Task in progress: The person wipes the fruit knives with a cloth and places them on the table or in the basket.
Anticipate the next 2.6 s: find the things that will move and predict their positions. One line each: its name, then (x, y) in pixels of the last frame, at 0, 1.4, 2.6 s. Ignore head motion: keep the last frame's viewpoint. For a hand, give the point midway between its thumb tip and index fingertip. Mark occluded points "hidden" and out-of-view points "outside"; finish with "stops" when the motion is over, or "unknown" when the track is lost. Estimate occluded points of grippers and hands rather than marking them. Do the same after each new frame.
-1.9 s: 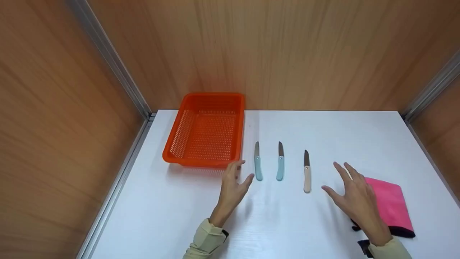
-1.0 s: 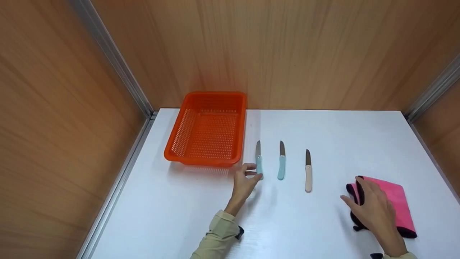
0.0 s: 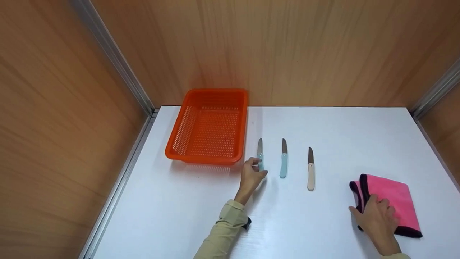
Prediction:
left hand: (261, 167) (255, 166) (251, 158)

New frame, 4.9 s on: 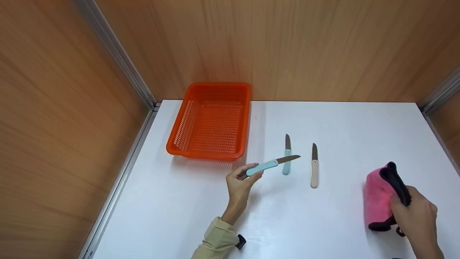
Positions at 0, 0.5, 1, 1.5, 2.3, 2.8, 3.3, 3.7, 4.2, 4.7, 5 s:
light blue fruit knife: (272, 164) (279, 170) (284, 176) (292, 182) (295, 187) (286, 189) (287, 190) (292, 189) (293, 188) stops
pink cloth with black trim: (385, 196) (381, 191) (376, 188) (363, 186) (327, 189) (322, 185) (320, 186) (323, 189) (344, 199) (350, 196) (345, 198)
left hand: (257, 169) (261, 175) (265, 180) (271, 185) (275, 189) (275, 191) stops
right hand: (396, 193) (394, 188) (388, 183) (371, 181) (326, 190) (312, 200) (316, 202) (328, 200) (347, 192) (356, 188) (350, 189)

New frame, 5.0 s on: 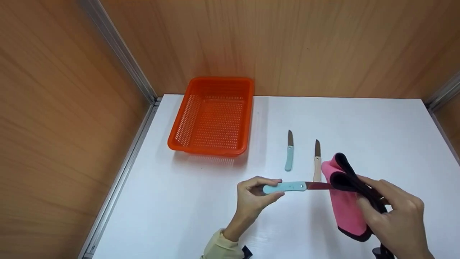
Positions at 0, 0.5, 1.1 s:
light blue fruit knife: (300, 186) (296, 187) (288, 187)
pink cloth with black trim: (350, 196) (325, 184) (323, 183)
right hand: (356, 187) (330, 196) (312, 200)

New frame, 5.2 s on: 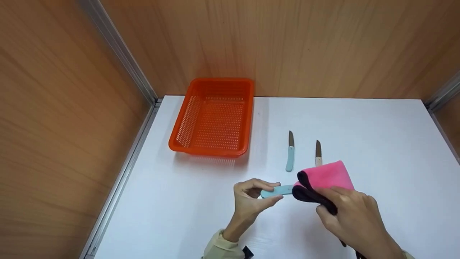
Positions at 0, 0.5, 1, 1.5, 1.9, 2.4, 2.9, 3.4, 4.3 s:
pink cloth with black trim: (324, 183) (328, 186) (343, 202) (344, 203) (345, 203) (347, 201) (348, 201) (351, 197) (318, 181)
left hand: (274, 193) (271, 192) (267, 189) (265, 186) (265, 184) (269, 187) (269, 190) (269, 191) (273, 192)
right hand: (318, 200) (329, 199) (340, 196) (344, 195) (346, 195) (348, 193) (350, 192) (355, 186) (310, 196)

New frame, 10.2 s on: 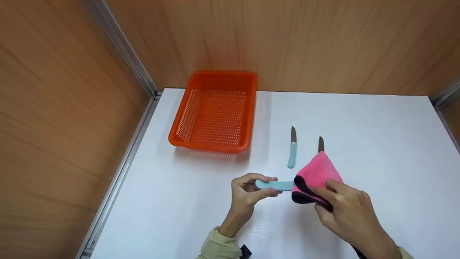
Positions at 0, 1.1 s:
light blue fruit knife: (287, 186) (277, 176)
pink cloth with black trim: (317, 179) (333, 200)
left hand: (269, 186) (252, 173)
right hand: (316, 199) (334, 198)

